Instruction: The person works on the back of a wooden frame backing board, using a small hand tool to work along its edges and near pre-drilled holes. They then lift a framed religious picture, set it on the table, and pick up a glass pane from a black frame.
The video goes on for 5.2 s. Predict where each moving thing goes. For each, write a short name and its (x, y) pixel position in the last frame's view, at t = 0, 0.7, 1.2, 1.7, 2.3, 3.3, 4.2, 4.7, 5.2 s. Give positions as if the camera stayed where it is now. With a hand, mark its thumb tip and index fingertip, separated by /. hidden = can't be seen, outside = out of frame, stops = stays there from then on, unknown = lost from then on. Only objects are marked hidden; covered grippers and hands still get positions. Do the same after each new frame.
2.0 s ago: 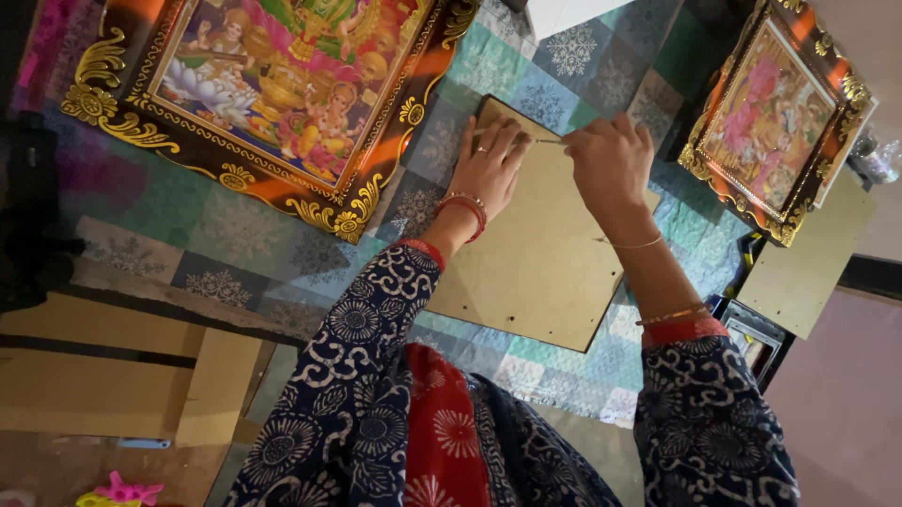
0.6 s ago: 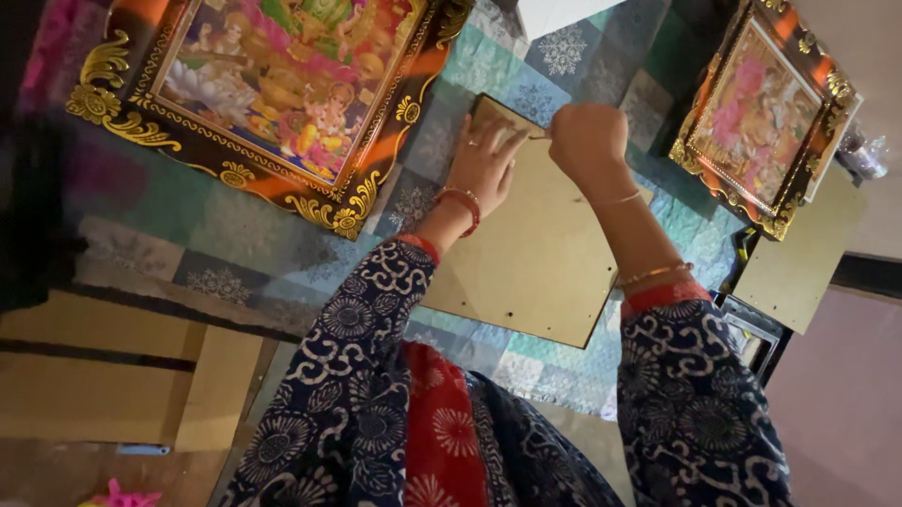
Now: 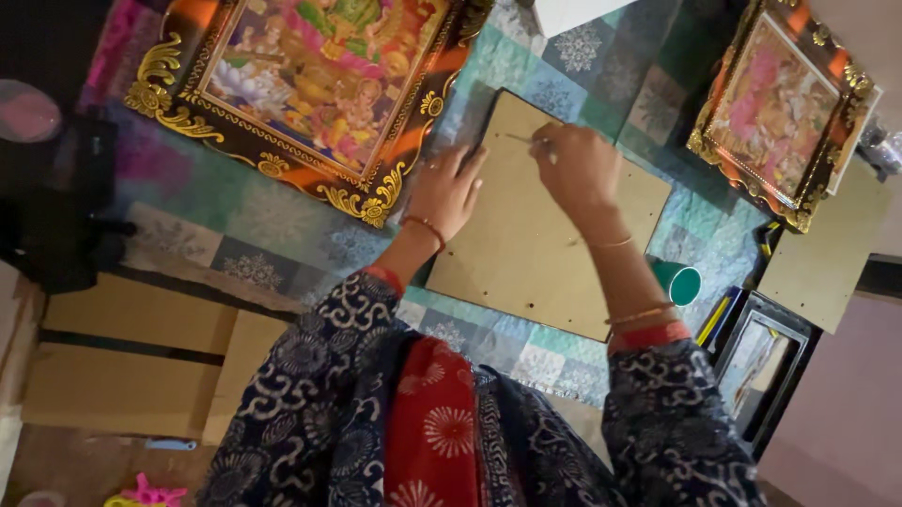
small screwdriver: (536, 144) (529, 145) (526, 144) (524, 142) (525, 138) (523, 133) (511, 256) (500, 283) (485, 276)
left hand: (477, 181)/(482, 148) (498, 175)/(497, 132) (497, 175)/(496, 132) (497, 173)/(496, 133) (498, 173)/(495, 130) (497, 173)/(496, 130) (442, 281)/(453, 250) (443, 276)/(451, 248) (438, 274)/(446, 240)
right hand: (541, 147)/(540, 140) (534, 151)/(532, 142) (531, 152)/(529, 143) (524, 149)/(532, 149) (526, 143)/(533, 131) (523, 138)/(536, 132) (508, 257)/(517, 252) (495, 284)/(506, 278) (483, 278)/(489, 273)

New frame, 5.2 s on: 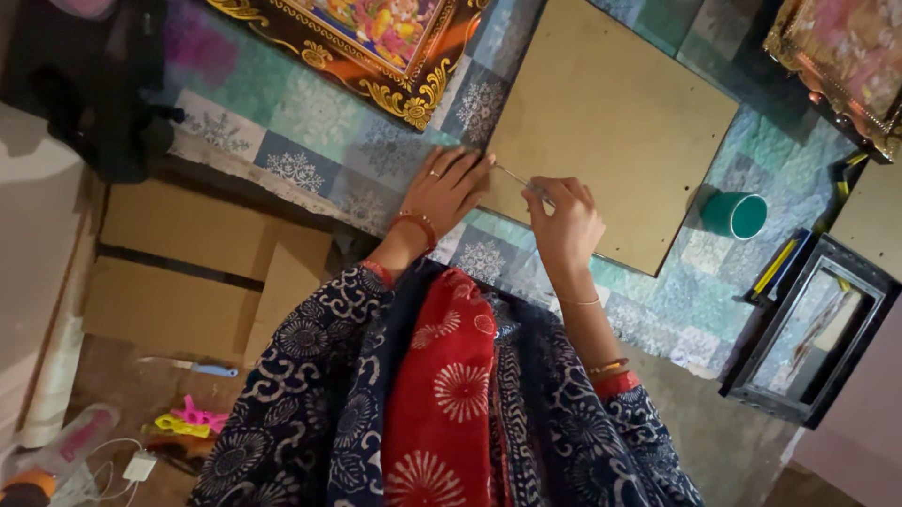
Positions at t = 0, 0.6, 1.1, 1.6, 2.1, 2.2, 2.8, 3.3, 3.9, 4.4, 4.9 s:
small screwdriver: (530, 187) (532, 185) (525, 173) (524, 174) (526, 174) (525, 174) (521, 166) stops
right hand: (528, 190)/(534, 184) (527, 188)/(534, 181) (528, 180)/(529, 176) (530, 182)/(530, 176) (531, 182)/(532, 175) (530, 182)/(532, 175) (523, 171)/(531, 172) (517, 162)/(524, 152) (520, 161)/(524, 157) (510, 163)/(537, 164) (513, 153)/(542, 159)

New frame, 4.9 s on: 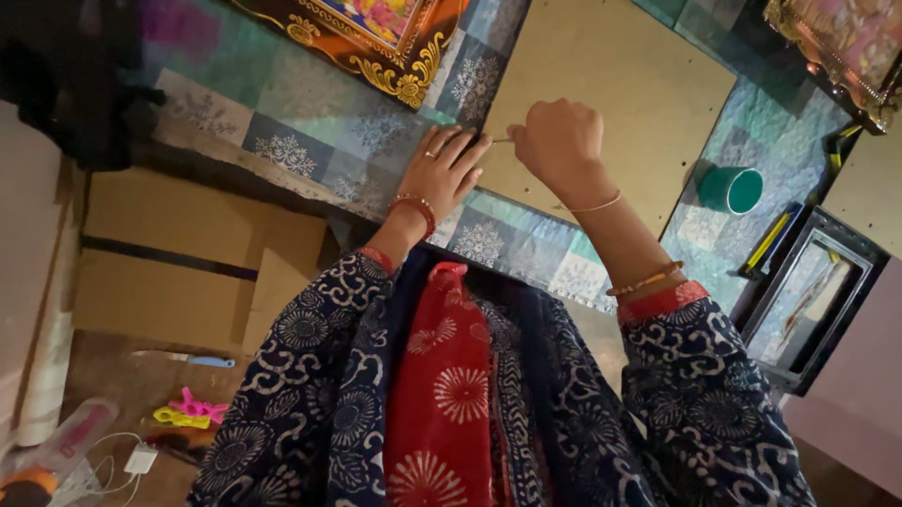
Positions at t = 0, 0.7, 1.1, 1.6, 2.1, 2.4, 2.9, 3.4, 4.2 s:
small screwdriver: (514, 139) (553, 208) (553, 207) (553, 207) (550, 204) (550, 205) (544, 193) (559, 204) (555, 204)
left hand: (477, 172)/(487, 137) (496, 184)/(509, 158) (498, 200)/(517, 183) stops
right hand: (510, 131)/(540, 136) (555, 214)/(560, 209) (553, 213)/(559, 206) (551, 212)/(558, 205) (550, 208)/(557, 205) (542, 206)/(553, 206) (543, 201)/(557, 204) (559, 212)/(569, 208) (550, 213)/(562, 204)

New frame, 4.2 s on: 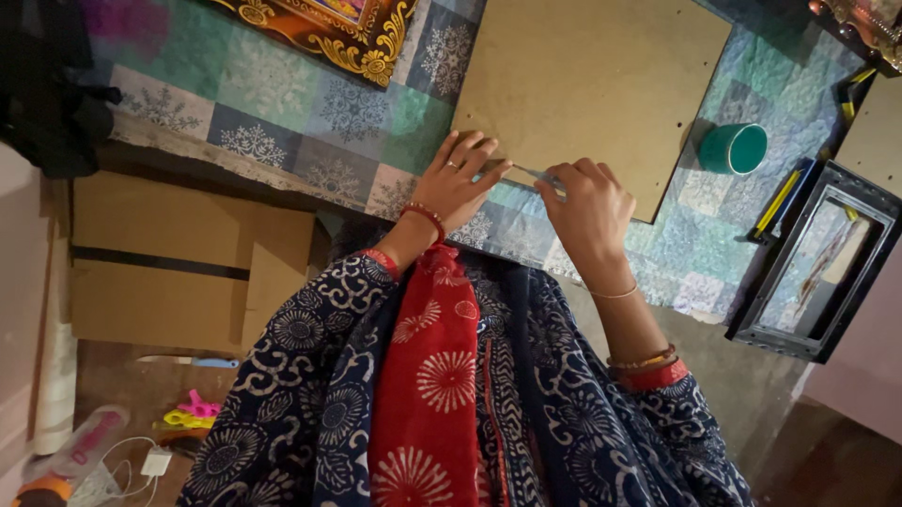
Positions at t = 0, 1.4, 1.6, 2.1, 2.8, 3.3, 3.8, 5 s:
small screwdriver: (544, 177) (543, 175) (544, 175) (544, 176) (535, 169) (534, 168) (532, 167) (629, 221)
right hand: (540, 186)/(552, 176) (542, 182)/(550, 176) (541, 182)/(551, 177) (540, 181)/(552, 179) (532, 178)/(544, 167) (535, 179)/(541, 164) (529, 166)/(556, 180) (625, 225)/(635, 222)

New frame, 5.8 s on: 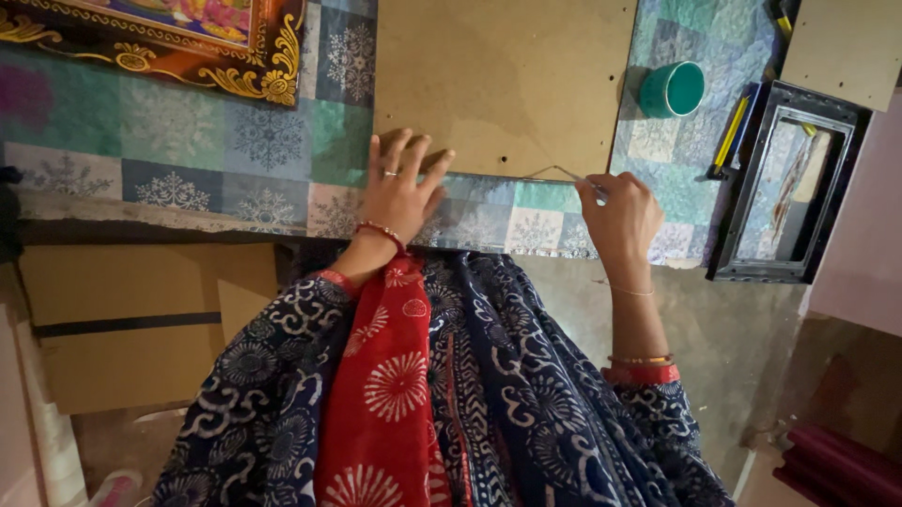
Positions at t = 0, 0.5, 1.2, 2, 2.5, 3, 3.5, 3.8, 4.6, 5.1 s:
small screwdriver: (585, 182) (588, 191) (591, 202) (581, 193) (583, 193) (584, 191) (577, 172) stops
left hand: (445, 188)/(455, 157) (527, 213)/(552, 174) (516, 204)/(534, 161) stops
right hand: (581, 183)/(592, 182) (589, 193)/(597, 189) (588, 205)/(595, 197) (579, 194)/(586, 189) (580, 194)/(587, 188) (581, 193)/(586, 184) (579, 174)/(583, 167) (569, 174)/(584, 171) (562, 172)/(581, 178) (581, 178)/(576, 177)

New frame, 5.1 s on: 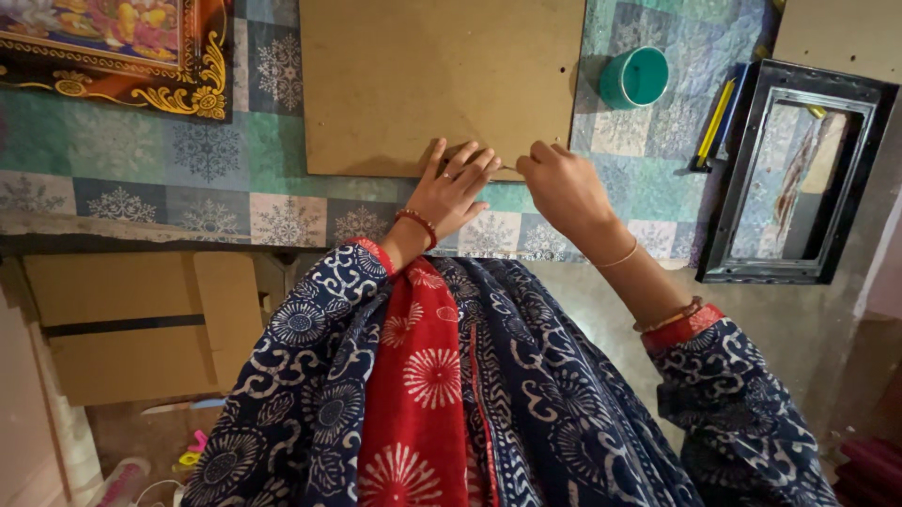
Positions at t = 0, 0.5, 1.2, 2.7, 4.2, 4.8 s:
small screwdriver: (521, 169) (521, 166) (523, 170) (525, 172) (513, 175) (583, 192)
left hand: (484, 206)/(496, 161) (485, 206)/(497, 160) (486, 208)/(496, 163) (487, 207)/(498, 162) (483, 207)/(495, 163) (462, 185)/(458, 138)
right hand: (533, 176)/(528, 174) (521, 169)/(542, 177) (528, 181)/(532, 179) (523, 176)/(535, 174) (522, 187)/(523, 182) (576, 180)/(575, 184)

